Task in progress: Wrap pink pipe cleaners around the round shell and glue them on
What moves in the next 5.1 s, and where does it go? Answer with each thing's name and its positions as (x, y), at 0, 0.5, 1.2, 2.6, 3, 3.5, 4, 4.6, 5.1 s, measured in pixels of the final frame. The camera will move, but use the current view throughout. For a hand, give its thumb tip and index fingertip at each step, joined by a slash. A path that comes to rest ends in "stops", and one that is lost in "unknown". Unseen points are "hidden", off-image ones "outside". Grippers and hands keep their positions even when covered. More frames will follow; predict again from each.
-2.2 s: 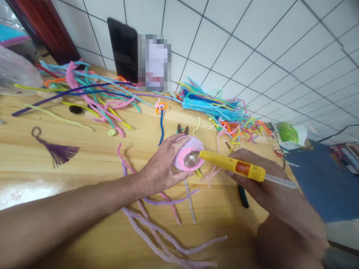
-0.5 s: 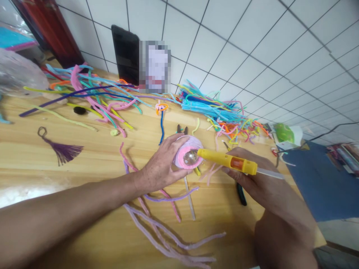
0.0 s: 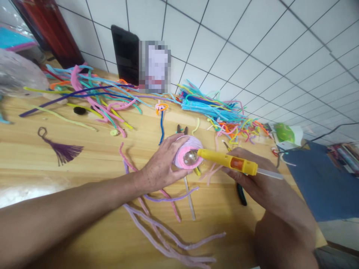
yellow hot glue gun: (229, 161) (228, 161) (229, 162) (227, 162) (229, 162) (228, 162) (228, 162) (229, 162) (304, 159)
right hand: (226, 167)/(226, 169) (226, 167)/(226, 169) (227, 168)/(227, 170) (225, 168)/(225, 168) (227, 168)/(227, 170) (226, 168)/(226, 169) (226, 167)/(227, 170) (228, 168)/(226, 171) (278, 165)/(275, 160)

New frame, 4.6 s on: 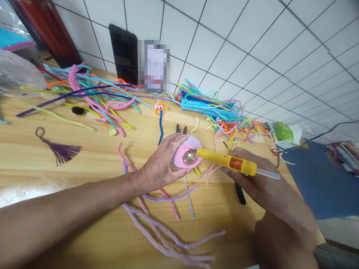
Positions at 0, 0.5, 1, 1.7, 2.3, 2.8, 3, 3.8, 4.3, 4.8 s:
yellow hot glue gun: (228, 161) (300, 157) (288, 168) (279, 176) stops
pale pink pipe cleaner: (177, 240) (177, 240) (177, 240) (177, 240) (177, 240) (150, 230) (151, 224) (209, 204) (217, 191) (200, 179)
left hand: (189, 166)/(191, 138) (189, 166)/(190, 138) (190, 168)/(189, 139) (191, 170)/(186, 136) (178, 131)/(177, 125) (164, 109)/(162, 115) (166, 113)/(165, 119) (200, 184)/(191, 179) (203, 190)/(184, 194) (201, 178)/(179, 189)
right hand: (226, 167)/(225, 170) (276, 163)/(273, 159) unknown

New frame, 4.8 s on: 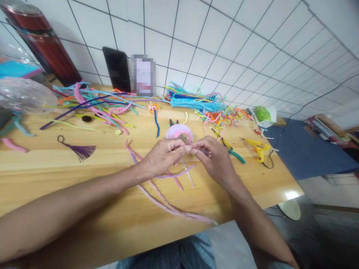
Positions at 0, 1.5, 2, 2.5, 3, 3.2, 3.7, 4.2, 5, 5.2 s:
pale pink pipe cleaner: (191, 149) (188, 143) (192, 136) (193, 144) (192, 135) (193, 133) (192, 138) (192, 133) stops
left hand: (191, 148)/(177, 160) (188, 143)/(184, 148) (178, 139)/(178, 125) (186, 141)/(185, 145) (182, 141)/(180, 126) (181, 138)/(181, 126) (182, 136)/(182, 139) (175, 131)/(177, 125) (178, 133)/(181, 126) (178, 132)/(182, 127)
right hand: (193, 148)/(191, 150) (192, 142)/(192, 144) (195, 135)/(194, 139) (189, 143)/(189, 143) (194, 133)/(194, 138) (194, 131)/(193, 136) (192, 135)/(190, 139) (194, 133)/(193, 136) (189, 133)/(188, 136) (189, 133)/(188, 137)

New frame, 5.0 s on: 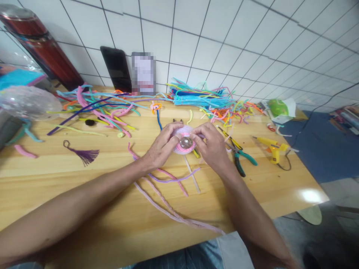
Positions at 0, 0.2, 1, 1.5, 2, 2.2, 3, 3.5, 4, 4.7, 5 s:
pale pink pipe cleaner: (194, 132) (195, 132) (200, 136) (200, 138) (198, 140) (196, 139) (210, 142) (209, 141) (209, 139) stops
right hand: (193, 135)/(192, 138) (193, 135)/(192, 139) (192, 136)/(191, 139) (194, 137)/(191, 136) (193, 139)/(187, 137) (191, 141)/(188, 137) (195, 157)/(197, 151) (190, 151)/(192, 139) (189, 151)/(191, 138) (186, 148)/(192, 131) (186, 150)/(191, 132)

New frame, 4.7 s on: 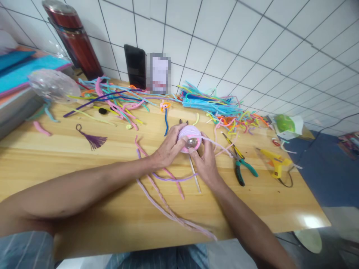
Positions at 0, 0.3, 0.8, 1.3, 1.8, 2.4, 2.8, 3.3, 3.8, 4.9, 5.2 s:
pale pink pipe cleaner: (211, 141) (210, 141) (212, 142) (218, 147) (218, 148) (208, 144) (206, 144) (222, 158) stops
right hand: (189, 148)/(197, 133) (189, 149)/(196, 134) (191, 153)/(201, 141) (184, 157)/(190, 136) (184, 157)/(189, 137) (196, 151)/(195, 137) (191, 152)/(194, 137) (189, 153)/(193, 136) (190, 154)/(193, 136) (189, 153)/(194, 140) (190, 152)/(195, 138)

